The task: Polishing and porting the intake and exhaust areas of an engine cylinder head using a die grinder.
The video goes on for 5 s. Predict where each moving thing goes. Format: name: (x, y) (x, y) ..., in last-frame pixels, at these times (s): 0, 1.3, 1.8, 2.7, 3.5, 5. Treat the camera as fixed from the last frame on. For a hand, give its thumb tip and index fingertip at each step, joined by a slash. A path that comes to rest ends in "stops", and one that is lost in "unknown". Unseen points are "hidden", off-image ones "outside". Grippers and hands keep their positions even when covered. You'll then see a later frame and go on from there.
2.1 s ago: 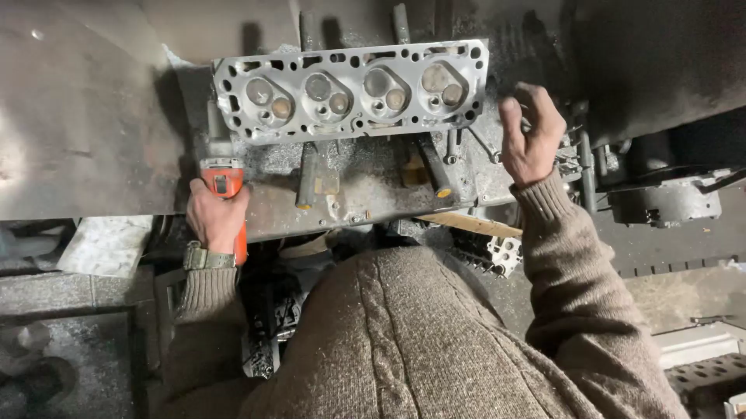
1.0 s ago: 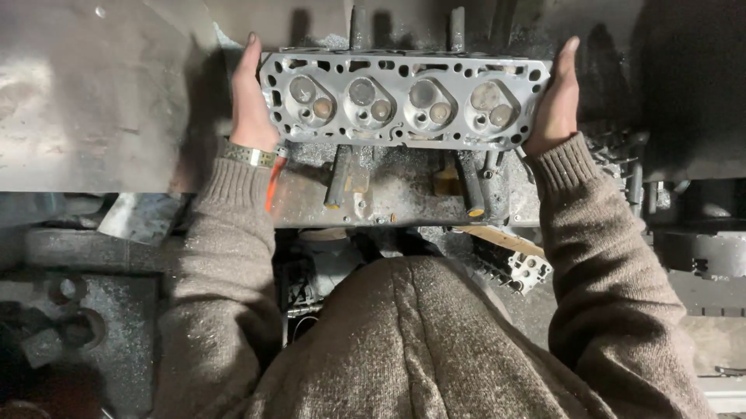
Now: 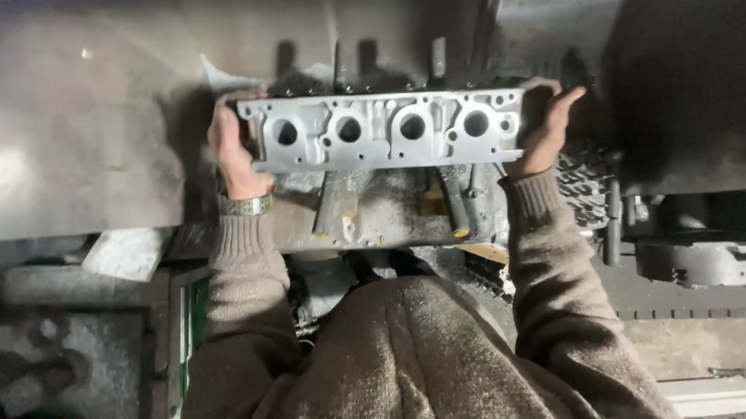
aluminum engine cylinder head: (382, 130) (386, 100) stops
orange die grinder: hidden (348, 220) (495, 269) (503, 265) (504, 260) (499, 257)
left hand: (224, 112)/(252, 102) (332, 257)/(324, 210) (527, 230)/(517, 220) (538, 226)/(520, 215) (533, 216)/(512, 205) (527, 209)/(509, 205)
right hand: (578, 94)/(523, 92) (347, 281)/(374, 189) (501, 302)/(502, 250) (503, 289)/(516, 239) (506, 278)/(510, 231) (506, 282)/(506, 232)

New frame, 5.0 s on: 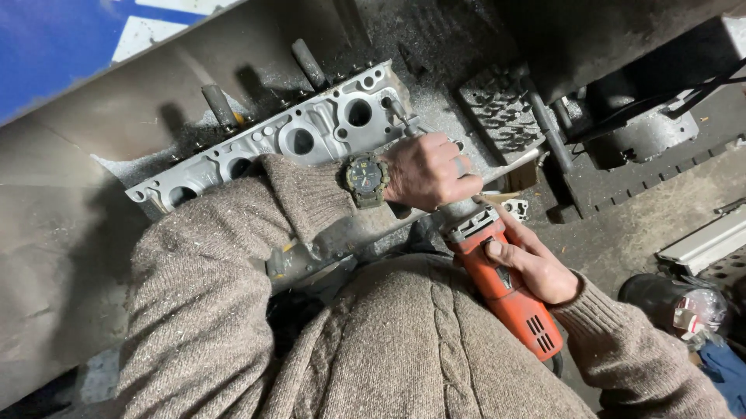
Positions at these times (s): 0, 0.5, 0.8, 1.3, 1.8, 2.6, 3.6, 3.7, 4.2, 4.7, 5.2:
right hand: (484, 255)/(469, 205) (486, 250)/(473, 203) (487, 252)/(473, 202) (490, 249)/(474, 200) (492, 248)/(475, 198) (491, 241)/(473, 194) (490, 248)/(469, 199) (489, 248)/(470, 199) (489, 249)/(468, 198) (489, 250)/(467, 201) (492, 256)/(470, 207)

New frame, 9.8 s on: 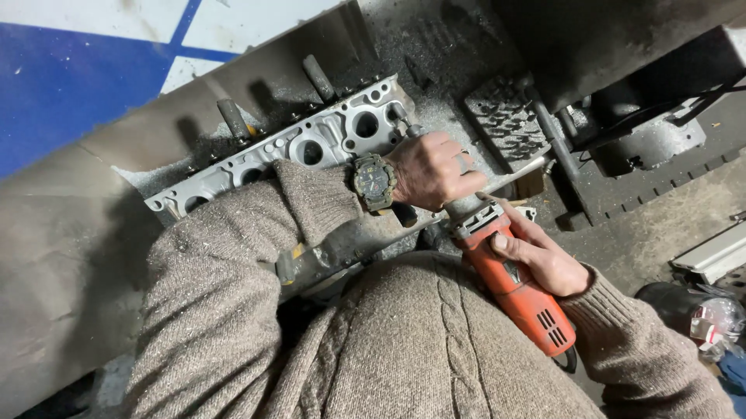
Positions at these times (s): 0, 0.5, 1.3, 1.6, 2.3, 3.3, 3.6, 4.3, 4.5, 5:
aluminum engine cylinder head: (281, 162) (281, 162) (281, 162) (281, 162) (281, 162) (281, 162) (281, 162) (195, 118) (175, 136) (213, 146)
orange die grinder: (479, 222) (484, 226) (493, 235) (497, 242) (387, 287) (143, 291) (144, 239) (30, 294) stops
left hand: (471, 169)/(462, 178) (472, 170)/(463, 180) (485, 183)/(472, 190) (504, 197)/(488, 192) (257, 338)/(273, 314) (204, 286)/(179, 289) (194, 246)/(166, 249) (119, 210)/(95, 191) (128, 199)/(104, 190) (174, 231)/(96, 227)
right hand: (495, 252)/(475, 207) (497, 254)/(478, 211) (510, 272)/(492, 216) (525, 279)/(499, 224) (417, 305)/(368, 234) (343, 280)/(332, 265) (293, 215)/(281, 194) (274, 101)/(255, 49) (273, 110)/(246, 52) (262, 147)/(246, 85)

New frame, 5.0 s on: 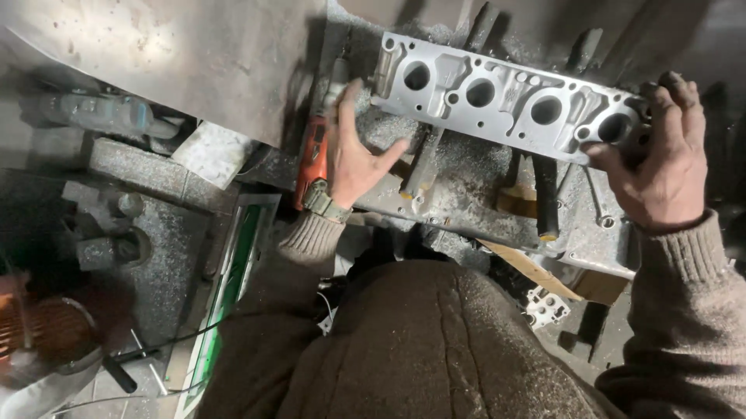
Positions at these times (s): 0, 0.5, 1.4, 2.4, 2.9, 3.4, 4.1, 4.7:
aluminum engine cylinder head: (516, 102) (503, 127) stops
orange die grinder: (324, 118) (329, 147) (343, 261) (332, 250) (342, 243) (342, 242) (348, 238) (347, 239)
left hand: (395, 139)/(357, 86) (343, 172)/(302, 130) (325, 250)/(343, 250) (325, 226)/(346, 229) (328, 234)/(343, 224) (321, 232)/(347, 231) (326, 230)/(340, 217) (324, 223)/(359, 237)
right hand: (582, 146)/(651, 89) (471, 196)/(486, 184) (328, 217)/(343, 214) (339, 193)/(348, 193) (335, 197)/(344, 198) (343, 193)/(350, 194) stops

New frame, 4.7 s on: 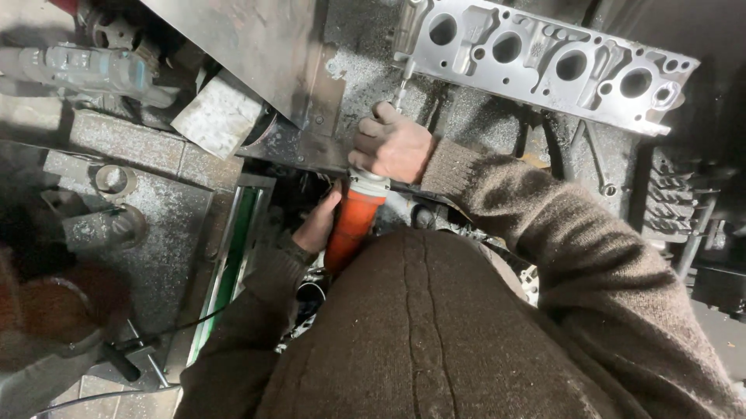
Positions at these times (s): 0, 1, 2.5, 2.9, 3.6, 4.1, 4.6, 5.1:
orange die grinder: (367, 187) (370, 187) (467, 243) (487, 245) (474, 218) (476, 201) (477, 199) (472, 211)
left hand: (335, 179)/(371, 196) (352, 184)/(365, 181) (435, 237)/(426, 233) (465, 237)/(447, 242) (465, 204)/(443, 218) (465, 182)/(450, 212) (466, 182)/(451, 211) (448, 200)/(432, 212)
right hand: (354, 145)/(360, 148) (358, 144)/(366, 144) (485, 209)/(491, 206) (504, 212)/(511, 209) (498, 187)/(509, 189) (496, 164)/(504, 168) (495, 163)/(502, 167) (492, 173)/(501, 177)

